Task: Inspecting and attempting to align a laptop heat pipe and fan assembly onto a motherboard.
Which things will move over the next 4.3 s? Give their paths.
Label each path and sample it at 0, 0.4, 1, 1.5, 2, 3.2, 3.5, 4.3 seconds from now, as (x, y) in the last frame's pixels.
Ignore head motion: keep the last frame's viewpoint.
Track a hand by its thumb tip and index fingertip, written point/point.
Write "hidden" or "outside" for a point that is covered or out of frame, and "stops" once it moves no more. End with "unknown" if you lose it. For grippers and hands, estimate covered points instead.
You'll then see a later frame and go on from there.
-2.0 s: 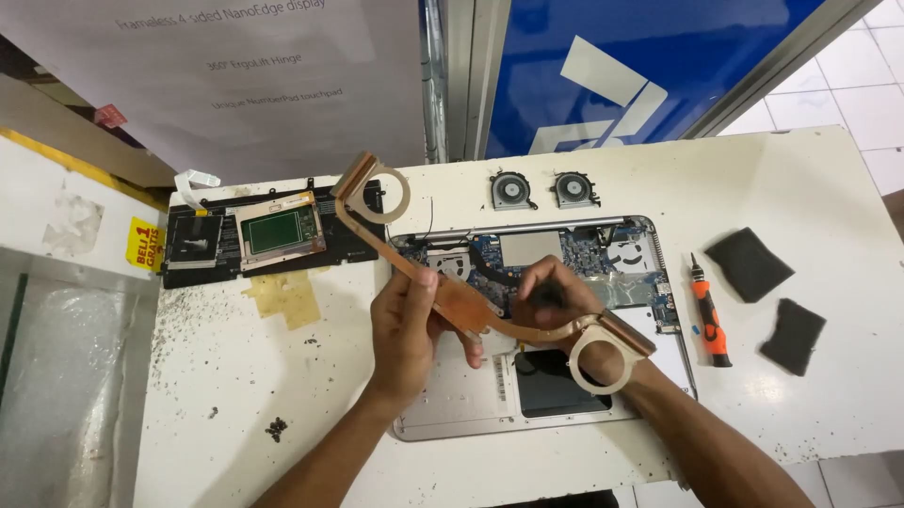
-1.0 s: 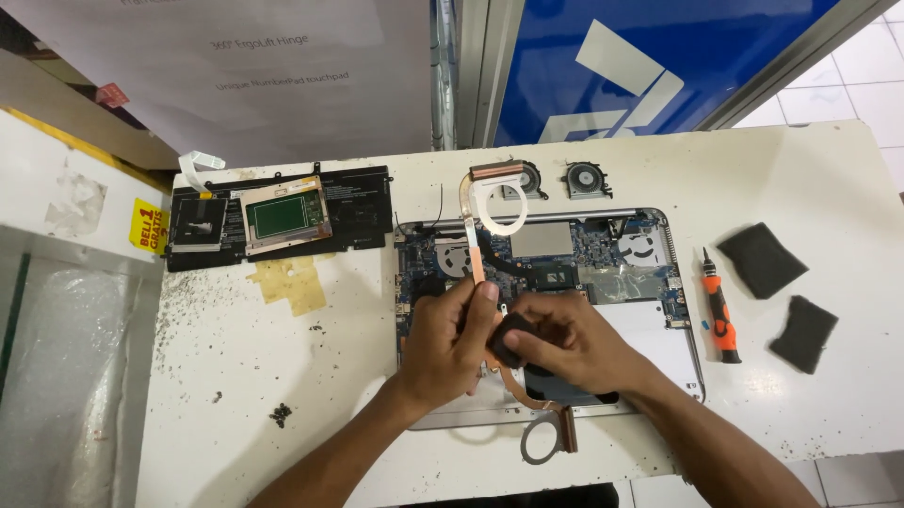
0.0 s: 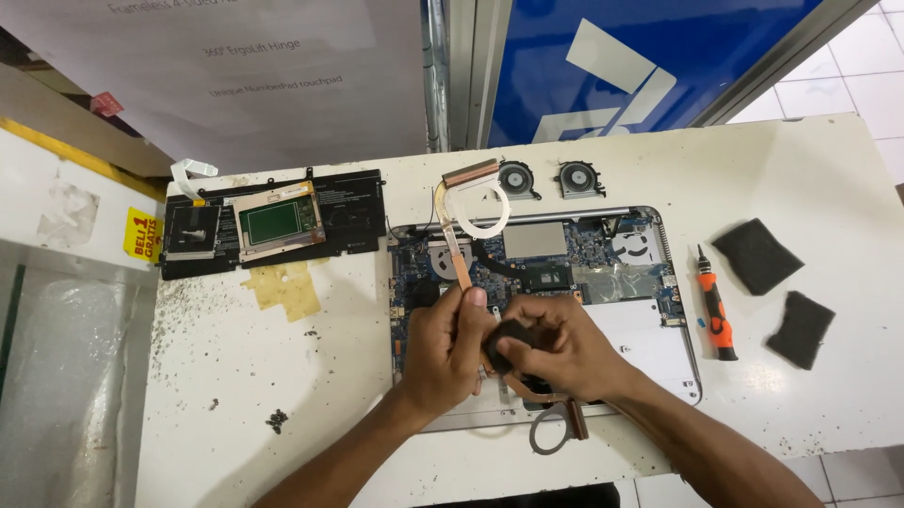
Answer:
copper heat pipe assembly: (483, 333) (487, 332) (490, 337) (487, 346) (489, 352) (502, 365) (491, 356) (497, 349)
black foam sponge: (507, 343) (506, 341) (508, 357) (511, 343) (505, 364) (512, 344) (518, 365) (513, 335)
left hand: (472, 294)/(487, 336) (485, 305)/(484, 338) (475, 312)/(486, 338) (465, 313)/(477, 342) (477, 340)/(489, 357) (484, 325)/(491, 350) (470, 319)/(481, 348) (486, 319)/(496, 338)
right hand: (499, 345)/(506, 353) (500, 331)/(510, 356) (498, 362)/(520, 360) (506, 336)/(498, 366) (494, 350)/(536, 375) (509, 330)/(544, 364) (510, 359)/(518, 377) (504, 322)/(503, 327)

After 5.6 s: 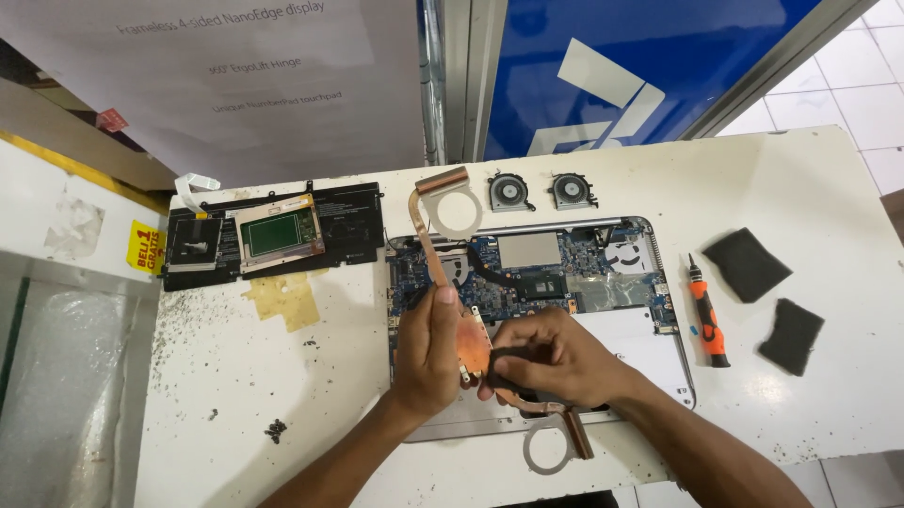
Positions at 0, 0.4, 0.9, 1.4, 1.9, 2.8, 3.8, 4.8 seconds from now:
black foam sponge: (508, 367) (513, 364) (520, 369) (525, 372) (503, 343) stops
left hand: (438, 294)/(465, 326) (451, 299)/(465, 335) (465, 310)/(468, 344) (438, 292)/(466, 324) (436, 297)/(461, 331) (424, 293)/(455, 319) (424, 293)/(454, 318) (427, 292)/(461, 320)
right hand: (487, 367)/(489, 382) (494, 365)/(497, 383) (500, 362)/(516, 382) (502, 347)/(502, 365) (500, 357)/(494, 339) (491, 352)/(496, 351) (490, 356)/(505, 355) (491, 356)/(506, 355)

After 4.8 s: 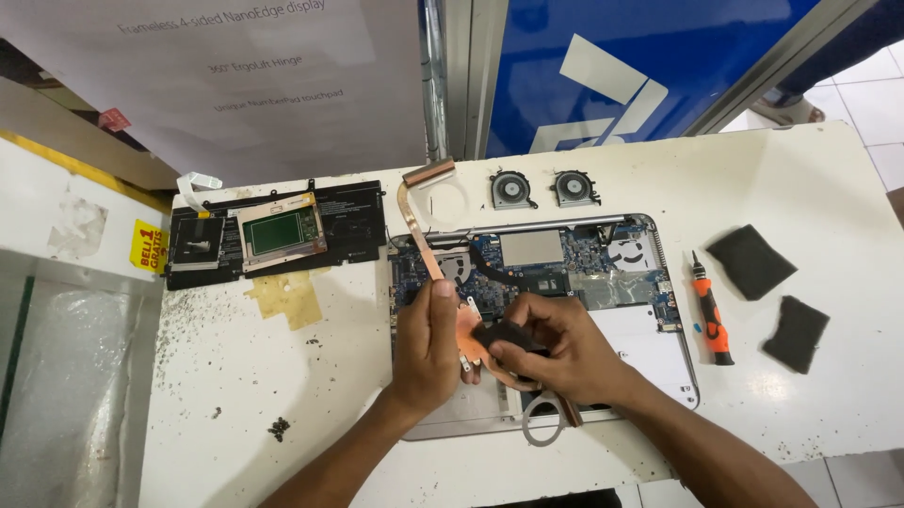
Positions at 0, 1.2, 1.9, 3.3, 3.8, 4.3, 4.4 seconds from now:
copper heat pipe assembly: (466, 330) (465, 330) (467, 333) (465, 331) (465, 332) (478, 344) (479, 344)
left hand: (429, 290)/(463, 318) (423, 289)/(453, 316) (431, 291)/(458, 320) (433, 288)/(467, 322) (433, 289)/(464, 324) (461, 300)/(473, 333) (462, 301)/(473, 329)

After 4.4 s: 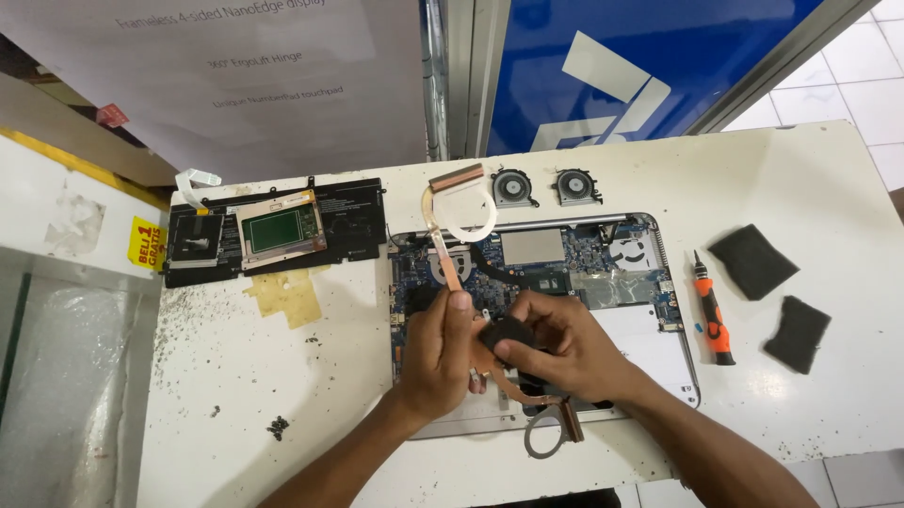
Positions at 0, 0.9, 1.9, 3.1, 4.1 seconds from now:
left hand: (462, 301)/(473, 329) (451, 299)/(478, 336) (450, 292)/(467, 325) (455, 296)/(474, 326) (440, 290)/(471, 322)

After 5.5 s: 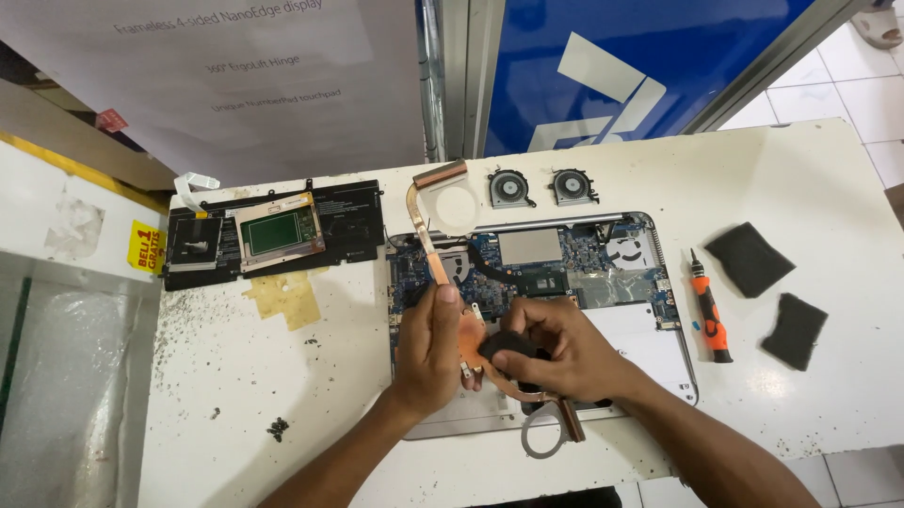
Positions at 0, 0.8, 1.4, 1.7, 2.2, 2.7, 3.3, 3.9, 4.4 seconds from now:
copper heat pipe assembly: (470, 337) (477, 343) (473, 339) (474, 339) (473, 339) (493, 355) (495, 356) (489, 348) (494, 349)
black foam sponge: (506, 346) (506, 337) (507, 347) (507, 345) (505, 340) (510, 315) (511, 314) (504, 310) (496, 304)
left hand: (434, 291)/(459, 322) (459, 297)/(472, 330) (452, 296)/(457, 334) (453, 296)/(463, 329) (438, 293)/(465, 325) (483, 313)/(493, 342) (483, 315)/(491, 345) (473, 310)/(481, 339) (487, 308)/(496, 331)
right hand: (495, 360)/(516, 358) (494, 350)/(530, 347) (494, 359)/(526, 357) (493, 355)/(524, 354) (494, 354)/(512, 355) (502, 321)/(522, 330) (504, 320)/(528, 328) (500, 319)/(522, 300) (499, 319)/(501, 329)

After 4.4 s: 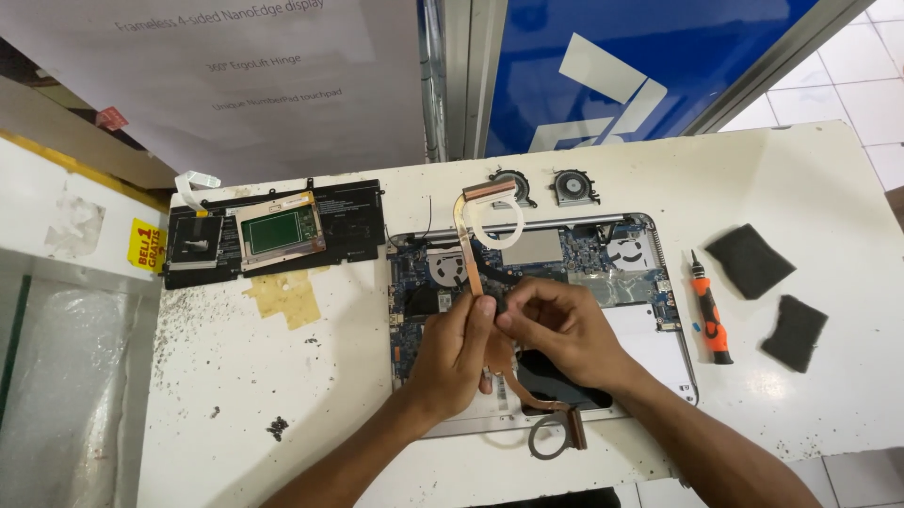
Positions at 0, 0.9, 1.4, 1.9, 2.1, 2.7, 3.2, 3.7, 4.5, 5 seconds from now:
black foam sponge: (499, 303) (510, 289) (503, 313) (507, 304) (528, 279) (503, 316) (505, 319) (510, 331) (516, 323) (509, 330)
left hand: (489, 308)/(498, 331) (490, 312)/(503, 342) (490, 318)/(517, 321) (496, 320)/(514, 338) (496, 322)/(508, 359) (490, 319)/(509, 333) (490, 319)/(504, 340) (484, 315)/(504, 335) (494, 327)/(499, 351) (485, 317)/(495, 344)
right hand: (502, 319)/(503, 329) (524, 301)/(523, 303) (510, 315)/(508, 313) (514, 304)/(512, 314) (533, 277)/(530, 290) (508, 318)/(510, 331) (509, 319)/(497, 267) (506, 329)/(527, 330) (515, 316)/(537, 325) (510, 325)/(535, 333)

